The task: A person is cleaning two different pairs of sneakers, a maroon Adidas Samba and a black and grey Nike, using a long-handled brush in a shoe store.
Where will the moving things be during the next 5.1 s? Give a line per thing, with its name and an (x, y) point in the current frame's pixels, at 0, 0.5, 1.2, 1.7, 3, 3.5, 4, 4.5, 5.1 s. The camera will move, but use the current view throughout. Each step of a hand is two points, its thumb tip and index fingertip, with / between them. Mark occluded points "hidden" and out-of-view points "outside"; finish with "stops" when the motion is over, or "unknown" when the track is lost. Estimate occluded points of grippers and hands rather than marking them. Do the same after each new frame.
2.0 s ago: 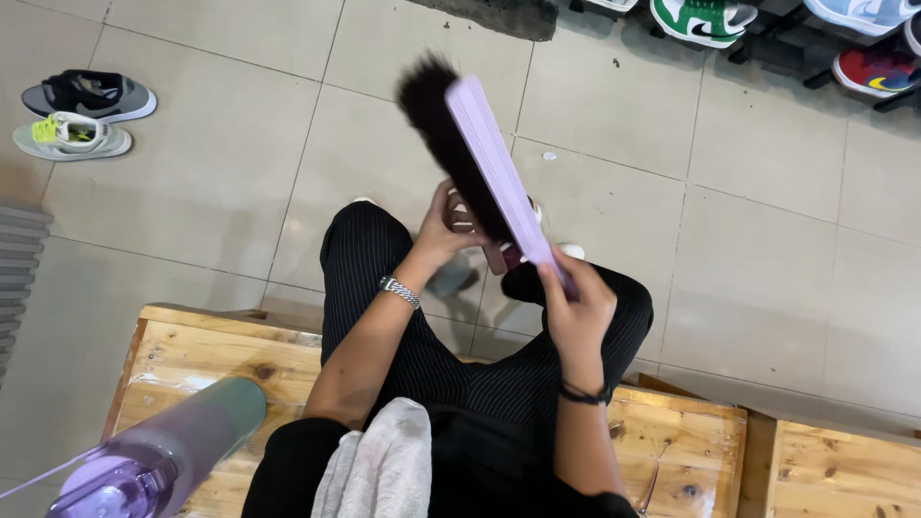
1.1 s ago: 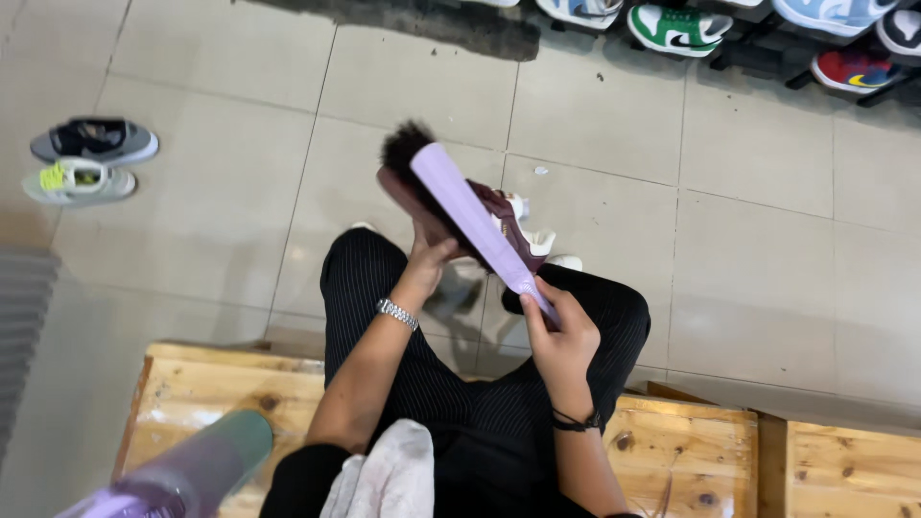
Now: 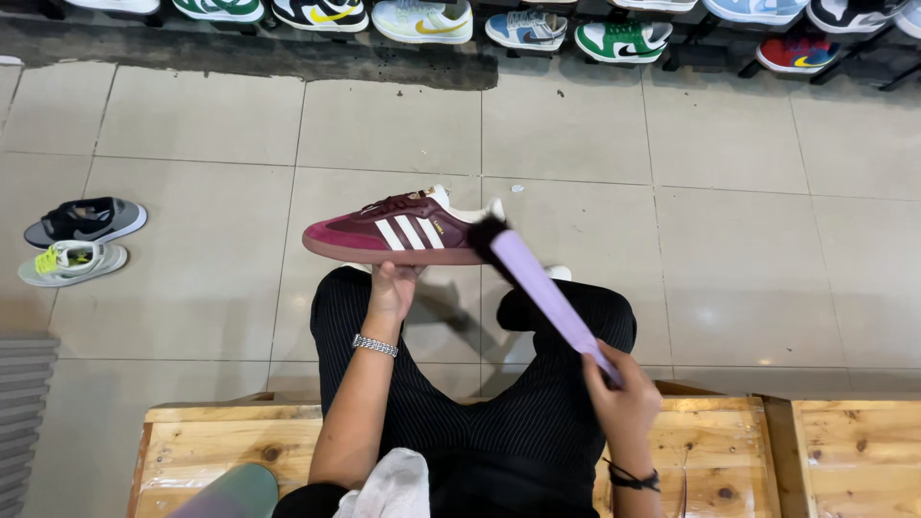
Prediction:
lilac hand brush with dark bristles: (535, 285) (429, 250) (490, 233) (563, 300) (514, 301) (550, 192) (529, 317) (509, 293) (519, 248)
maroon Adidas Samba sneaker: (403, 233) (450, 241) (420, 246) (410, 231) (397, 225) (422, 249) (402, 240) (402, 244) (423, 248)
left hand: (391, 265)/(397, 227) (430, 272)/(424, 233) (409, 261)/(426, 260) (365, 258)/(392, 234) (354, 256)/(382, 225) (366, 253)/(404, 233) (343, 250)/(385, 228) (341, 246)/(382, 222) (371, 241)/(412, 228)
right hand: (591, 363)/(600, 352) (512, 324)/(521, 311) (555, 323)/(564, 310) (603, 384)/(609, 370) (566, 385)/(569, 368) (575, 299)/(580, 287) (565, 395)/(563, 385) (552, 378)/(550, 367) (556, 342)/(551, 334)

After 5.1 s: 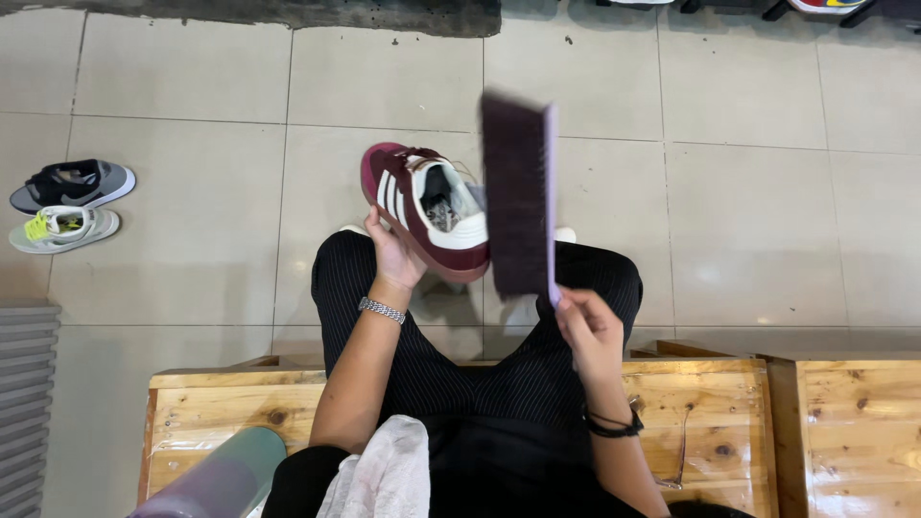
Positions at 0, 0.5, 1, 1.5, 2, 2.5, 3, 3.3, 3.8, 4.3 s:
lilac hand brush with dark bristles: (527, 209) (498, 255) (510, 294) (485, 204) (522, 267) (452, 210) (498, 178) (479, 183) (469, 179) (543, 211)
maroon Adidas Samba sneaker: (424, 209) (423, 202) (400, 192) (423, 205) (418, 203) (421, 214) (418, 209) (415, 218) (470, 252) (446, 227)
left hand: (369, 202)/(412, 187) (380, 194)/(422, 185) (376, 200)/(413, 176) (404, 205)/(443, 200) (391, 179)/(422, 178) (396, 187)/(440, 185) (397, 191)/(456, 192) (391, 193)/(456, 196) (453, 217)/(468, 206) (410, 209)/(439, 201)
right hand: (564, 307)/(559, 298) (541, 338)/(539, 326) (560, 368)/(553, 363) (533, 299)/(527, 289) (564, 349)/(562, 338) (519, 291)/(526, 277) (547, 274)/(554, 263) (545, 268)/(557, 256) (554, 257)/(563, 243) (608, 277)/(615, 266)

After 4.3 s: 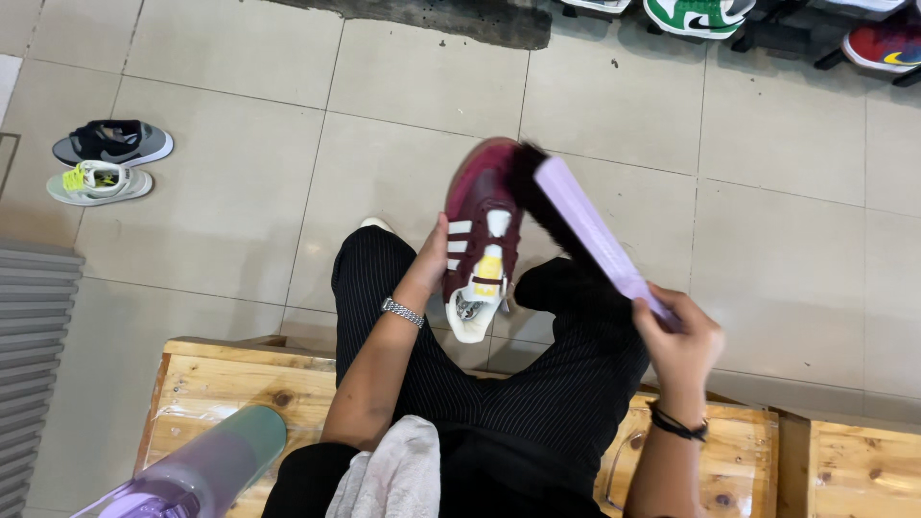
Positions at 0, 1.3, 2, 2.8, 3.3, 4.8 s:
lilac hand brush with dark bristles: (583, 235) (560, 239) (581, 273) (666, 139) outside outside
maroon Adidas Samba sneaker: (482, 237) (469, 233) (435, 198) (472, 174) outside outside
left hand: (451, 215)/(478, 210) (450, 208)/(499, 231) (392, 194)/(463, 182) (451, 207)/(440, 150) outside unknown
right hand: (640, 309)/(650, 300) (593, 329)/(593, 320) (602, 362)/(593, 356) (564, 219)/(570, 205) outside outside

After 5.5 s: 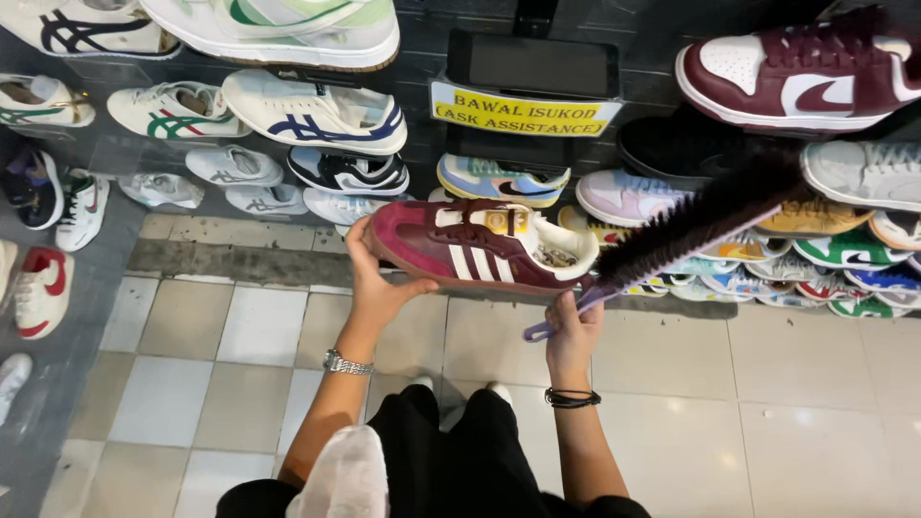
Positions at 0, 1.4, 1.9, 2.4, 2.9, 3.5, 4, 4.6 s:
lilac hand brush with dark bristles: (684, 235) (676, 217) (661, 163) (666, 175) (605, 326) (534, 408) (529, 399) (513, 402)
maroon Adidas Samba sneaker: (481, 246) (512, 149) (516, 116) (510, 128) (505, 129) hidden hidden hidden
left hand: (444, 297)/(371, 226) (461, 212)/(414, 169) (468, 170)/(420, 127) (466, 179)/(404, 136) (431, 310)/(402, 295) (404, 417)/(389, 419) (442, 426)/(426, 421) (435, 437)/(425, 447)
right hand: (567, 299)/(579, 285) (578, 215)/(588, 199) (577, 181)/(588, 172) (575, 199)/(585, 184) (549, 365)/(543, 359) (497, 439)/(497, 432) (497, 424)/(497, 418) (493, 424)/(495, 415)

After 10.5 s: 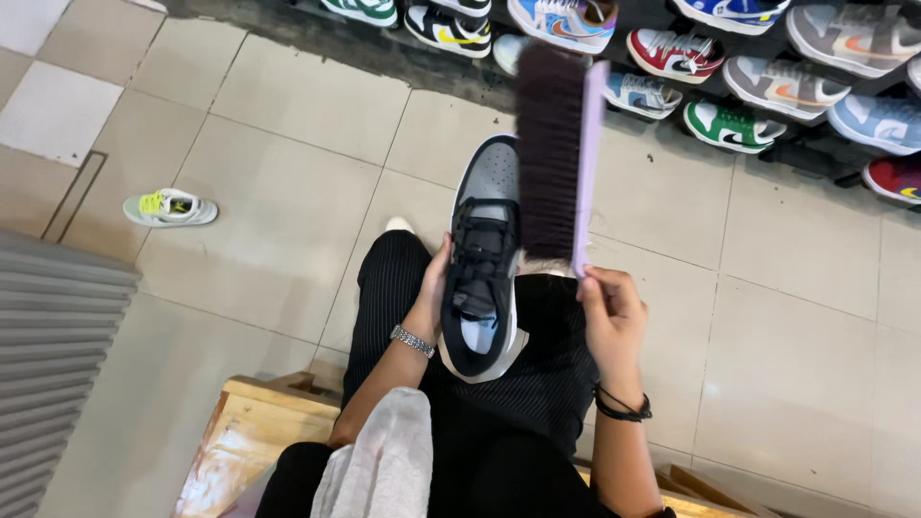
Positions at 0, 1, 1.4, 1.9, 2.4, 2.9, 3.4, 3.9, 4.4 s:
lilac hand brush with dark bristles: (567, 173) (574, 261) (597, 139) (573, 219) (559, 243) (569, 151) (560, 226) (539, 273) (555, 152)
black and grey Nike sneaker: (482, 256) (493, 237) (496, 262) (483, 227) (475, 201) (494, 234) (485, 202) (459, 179) (490, 238)
left hand: (452, 234)/(499, 233) (455, 208)/(467, 193) (460, 234)/(474, 223) (454, 204)/(466, 191) (454, 204)/(487, 196) (461, 226)/(491, 221) (448, 195)/(480, 194) (461, 209)/(490, 205) (480, 224)/(499, 220)
right hand: (590, 286)/(590, 278) (587, 330)/(589, 329) (607, 249)/(610, 245) (588, 297)/(588, 297) (578, 318)/(581, 315) (590, 265)/(596, 260) (573, 307)/(577, 305) (560, 344)/(563, 340) (573, 266)/(582, 263)

